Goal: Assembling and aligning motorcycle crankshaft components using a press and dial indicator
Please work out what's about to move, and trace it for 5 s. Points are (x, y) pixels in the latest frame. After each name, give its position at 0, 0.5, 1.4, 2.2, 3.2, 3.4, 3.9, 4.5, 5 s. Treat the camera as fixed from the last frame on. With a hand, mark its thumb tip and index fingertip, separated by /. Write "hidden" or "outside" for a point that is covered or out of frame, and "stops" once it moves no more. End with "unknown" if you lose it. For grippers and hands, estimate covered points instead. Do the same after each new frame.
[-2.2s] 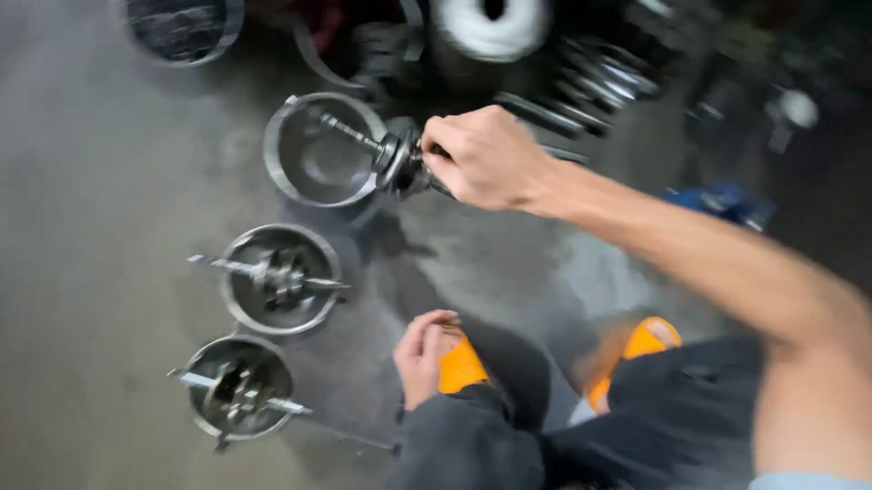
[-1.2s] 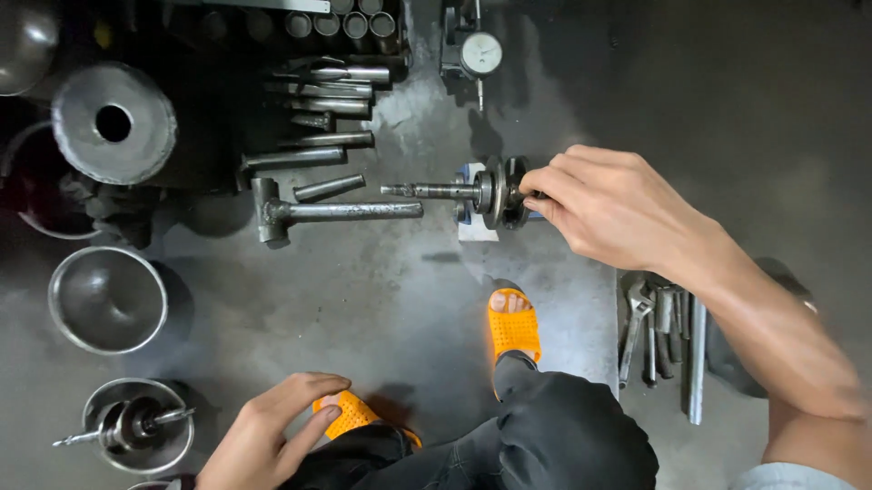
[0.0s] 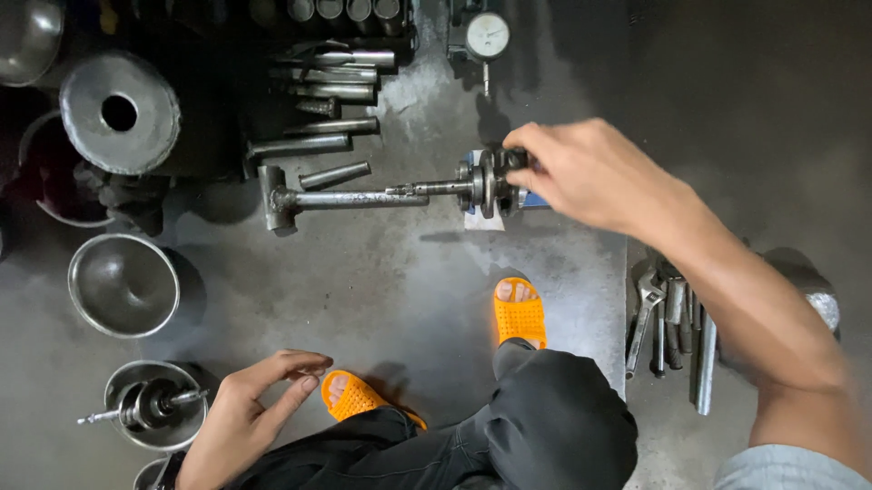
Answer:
steel crankshaft with connecting rod: (495, 184) (491, 184) (490, 184) (502, 182) (388, 222) (213, 267) (127, 278) (119, 283) (120, 284)
left hand: (313, 381)/(327, 368) (310, 375)/(325, 364) (311, 367)/(325, 357) (308, 366)/(323, 354) (359, 381)/(367, 371) (333, 406)/(339, 395) (296, 469)/(303, 453) (285, 438)/(293, 424) (105, 458)/(120, 442)
right hand: (516, 182)/(512, 144) (507, 159)/(513, 141) (513, 180)/(517, 174) (519, 140)/(520, 125) (365, 222)/(366, 215) (169, 291)/(168, 279) (63, 292)/(75, 284) (133, 351)/(114, 345) (167, 398)/(178, 377)

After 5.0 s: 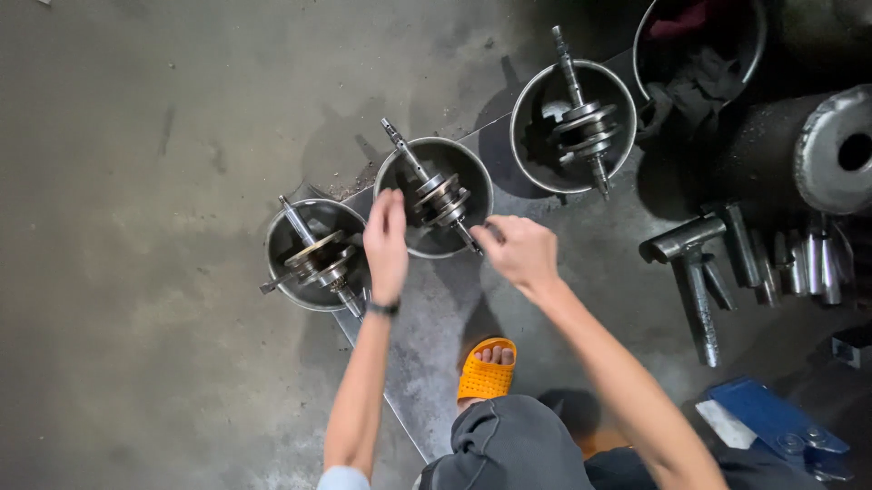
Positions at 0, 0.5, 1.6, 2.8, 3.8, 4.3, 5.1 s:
steel crankshaft with connecting rod: (443, 200) (434, 204) (769, 429) outside outside outside outside
left hand: (397, 200)/(395, 191) (403, 166)/(412, 159) (752, 368)/(762, 360) (631, 418)/(621, 406) (628, 396)/(620, 391) (626, 395)/(616, 390) (622, 390)/(615, 388)
right hand: (474, 229)/(489, 222) (458, 248)/(474, 251) (846, 420)/(853, 407) outside outside outside outside

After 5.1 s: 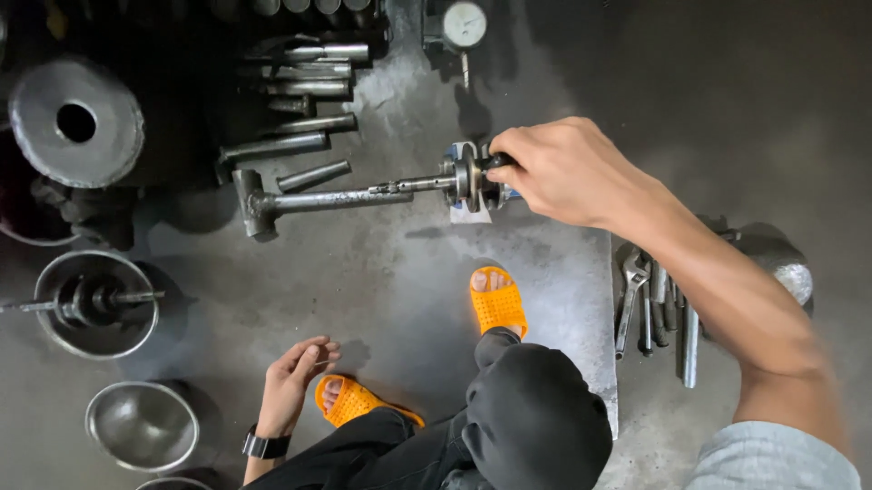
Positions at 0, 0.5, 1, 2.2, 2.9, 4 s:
steel crankshaft with connecting rod: (476, 177) (479, 176) (479, 178) (493, 172) (503, 165) (54, 108)
left hand: (315, 349)/(330, 341) (307, 349)/(322, 340) (309, 349)/(325, 340) (314, 346)/(328, 339) (321, 337)/(337, 328) (318, 385)/(334, 372)
right hand: (496, 171)/(506, 154) (484, 157)/(492, 143) (490, 151)/(497, 138) (495, 169)/(495, 153) (505, 151)/(510, 130) outside

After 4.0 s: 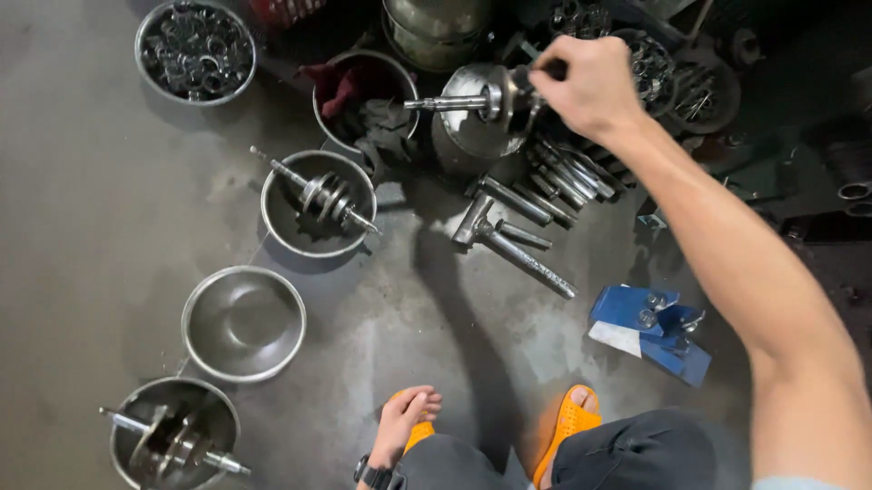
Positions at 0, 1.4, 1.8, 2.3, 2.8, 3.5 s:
blue truing stand with rollers: (651, 332) (681, 332) (702, 306) (672, 284) (692, 283) (692, 283)
left hand: (424, 395)/(434, 392) (640, 325)/(647, 286) (650, 295)/(659, 263) (627, 294)/(629, 256) (576, 457)/(572, 419) (448, 283)/(389, 234)
right hand: (534, 71)/(534, 69) (659, 370)/(670, 330) (674, 346)/(686, 306) (679, 348)/(690, 307) (785, 410)/(752, 371) outside

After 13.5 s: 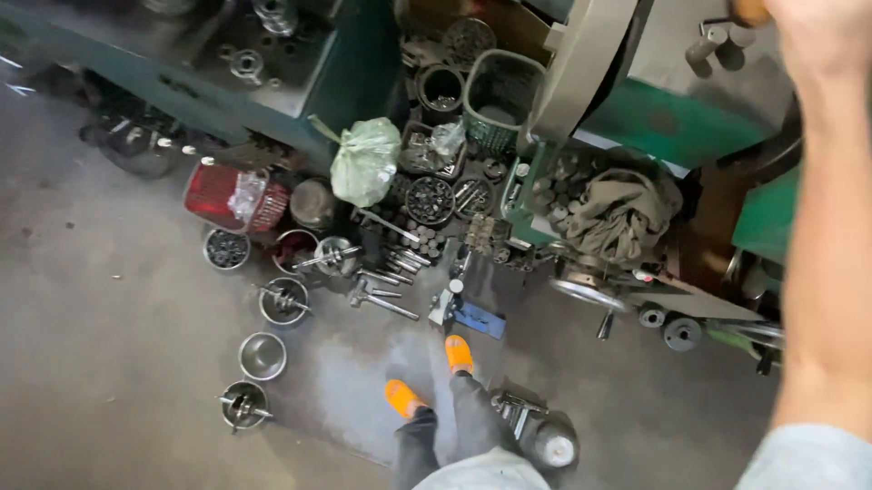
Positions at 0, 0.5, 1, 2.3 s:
cigarette: hidden hidden (282, 482) (363, 347)

